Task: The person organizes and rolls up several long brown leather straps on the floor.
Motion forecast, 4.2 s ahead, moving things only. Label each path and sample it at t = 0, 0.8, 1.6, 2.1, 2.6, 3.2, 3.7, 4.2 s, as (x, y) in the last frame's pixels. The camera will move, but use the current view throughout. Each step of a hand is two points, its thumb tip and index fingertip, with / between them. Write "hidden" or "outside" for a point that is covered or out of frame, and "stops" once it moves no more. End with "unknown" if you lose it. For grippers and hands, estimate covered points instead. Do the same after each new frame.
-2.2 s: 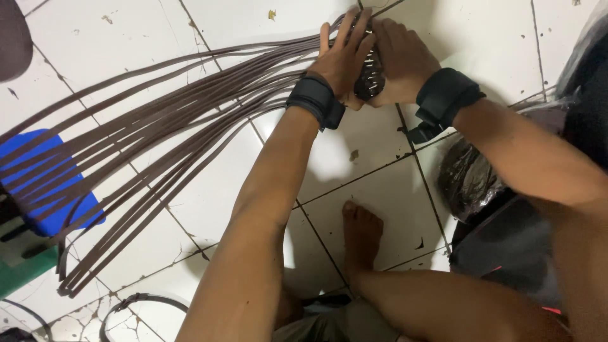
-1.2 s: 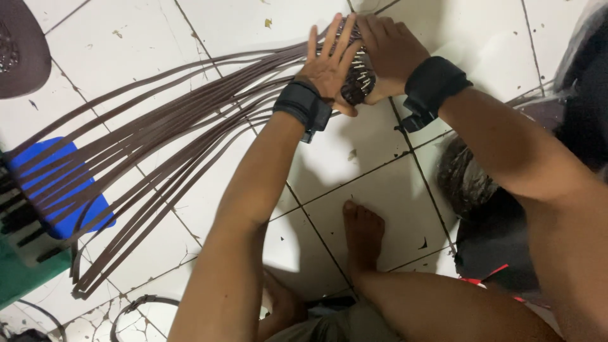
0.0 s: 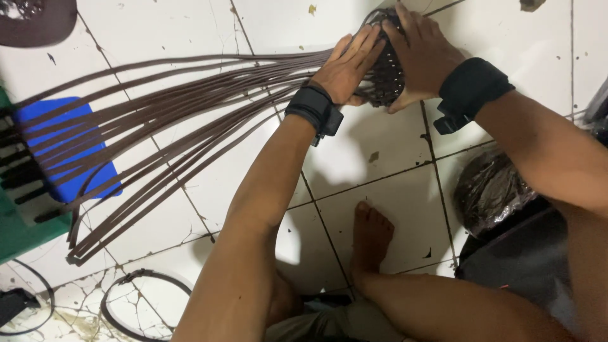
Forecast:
bundle of long brown leather straps: (261, 78) (261, 80) (266, 83) (276, 74) (281, 74) (285, 52) (287, 48) (288, 45)
left hand: (359, 105)/(381, 40) (364, 92)/(380, 38) (357, 78)/(365, 43) (353, 65)/(358, 57) (345, 89)/(353, 66) (370, 122)/(358, 84) (355, 150)/(345, 85) (338, 150)/(348, 90)
right hand: (393, 112)/(390, 23) (382, 106)/(384, 21) (369, 105)/(395, 32) (361, 81)/(386, 72) (365, 89)/(386, 74) (362, 81)/(364, 83) (358, 88)/(371, 107) (365, 63)/(371, 31)

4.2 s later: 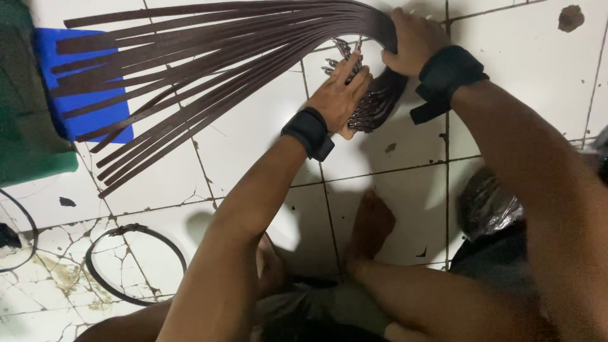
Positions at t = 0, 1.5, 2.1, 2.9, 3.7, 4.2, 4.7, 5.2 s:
bundle of long brown leather straps: (313, 19) (322, 14) (321, 15) (331, 28) (339, 30) (340, 27) (347, 25) (349, 27)
left hand: (345, 133)/(365, 73) (332, 133)/(365, 66) (325, 133)/(361, 75) (321, 131)/(359, 85) (334, 132)/(317, 129) (344, 112)/(336, 130) (340, 89)/(286, 90) (338, 99)/(282, 78)
right hand: (385, 51)/(396, 20) (378, 43)/(382, 18) (379, 41)/(382, 6) (372, 40)/(374, 23) (366, 44)/(375, 21) (367, 46)/(376, 21) (368, 65)/(379, 37) (366, 57)/(381, 43)

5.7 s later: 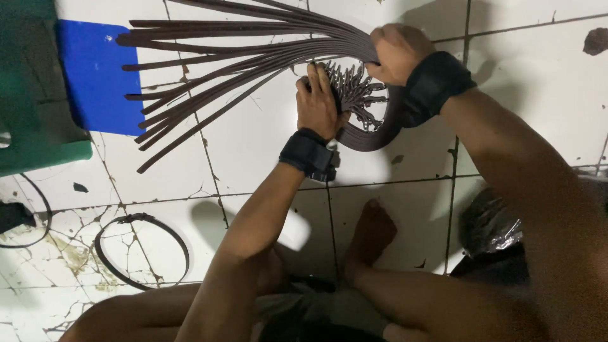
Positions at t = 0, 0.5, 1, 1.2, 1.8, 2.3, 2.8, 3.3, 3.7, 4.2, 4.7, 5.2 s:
bundle of long brown leather straps: (353, 46) (355, 44) (357, 47) (356, 48) (352, 46) (350, 44) (353, 44) (346, 47) (345, 48) (341, 49) (336, 51) (335, 53)
left hand: (347, 116)/(315, 67) (347, 118)/(336, 60) (342, 111)/(329, 60) (341, 111)/(326, 60) (333, 115)/(338, 60) (335, 115)/(340, 57) (335, 110)/(329, 54) (336, 106)/(331, 57) (336, 110)/(318, 72) (330, 105)/(324, 69) (338, 107)/(325, 66) (337, 109)/(327, 67)
right hand: (371, 64)/(380, 41) (375, 62)/(385, 45) (371, 69)/(381, 49) (369, 70)/(380, 52) (362, 65)/(373, 48) (353, 64)/(367, 41) (356, 57)/(363, 30) (357, 57)/(350, 33) (355, 57)/(353, 34) (347, 90)/(352, 32) (347, 110)/(357, 31) (343, 116)/(356, 28)

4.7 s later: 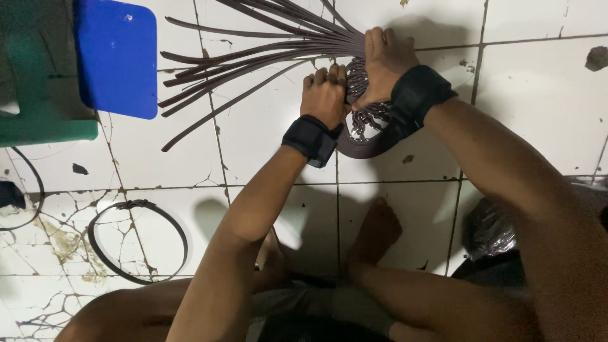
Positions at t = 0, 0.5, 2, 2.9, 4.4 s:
bundle of long brown leather straps: (353, 52) (352, 54) (355, 72) (358, 91) (517, 192)
left hand: (350, 108)/(341, 66) (349, 111)/(342, 67) (346, 113)/(356, 63) (347, 111)/(353, 45) (544, 190)/(540, 190)
right hand: (359, 112)/(376, 33) (355, 117)/(376, 31) (370, 67)/(362, 46) (363, 96)/(368, 38) (537, 84)/(533, 49)

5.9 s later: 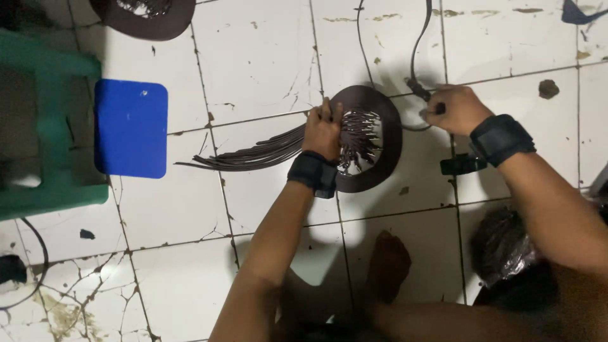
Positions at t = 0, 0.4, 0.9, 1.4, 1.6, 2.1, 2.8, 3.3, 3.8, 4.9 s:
single dark belt buckled in a loop: (399, 57) (385, 66) (385, 69) (395, 113) (397, 116) (395, 117) (365, 103) (351, 107) (344, 115) (341, 132)
left hand: (337, 135)/(339, 103) (327, 139)/(326, 99) (327, 142)/(325, 104) (328, 141)/(325, 104) (328, 142)/(326, 104) (333, 143)/(328, 105) (330, 141)/(319, 101) (324, 139)/(318, 88) (316, 115)/(327, 79) (331, 147)/(327, 89)
right hand: (423, 117)/(431, 111) (427, 118)/(435, 87) (439, 100)/(442, 98) (390, 167)/(398, 167) (400, 158)/(400, 149) (374, 102)/(372, 85) (362, 102)/(357, 90) (381, 89)/(369, 83) (356, 101)/(356, 85) (346, 114)/(342, 86)

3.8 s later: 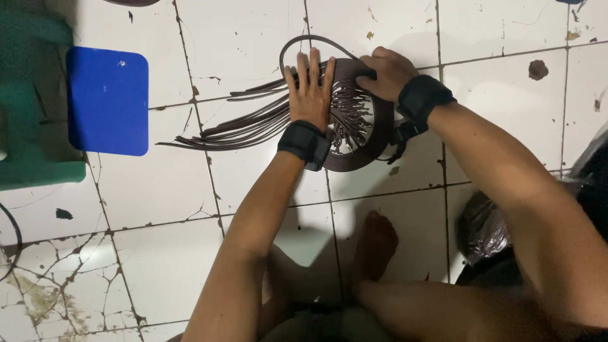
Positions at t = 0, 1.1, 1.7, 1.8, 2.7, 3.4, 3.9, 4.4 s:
bundle of long brown leather straps: (339, 116) (338, 120) (338, 118) (337, 117) (336, 124) stops
single dark belt buckled in a loop: (347, 95) (343, 114) (344, 120) (344, 119) (349, 135) (348, 131) (354, 131) (358, 130)
left hand: (315, 93)/(330, 53) (331, 130)/(329, 64) (326, 119)/(333, 62) (327, 119)/(329, 62) (328, 126)/(325, 85) (327, 128)/(327, 87) (323, 123)/(327, 88) (325, 128)/(325, 88)
right hand: (361, 80)/(361, 62) (349, 93)/(345, 62) (341, 109)/(347, 58) (340, 111)/(348, 58) (348, 119)/(374, 78) (338, 126)/(344, 79) stops

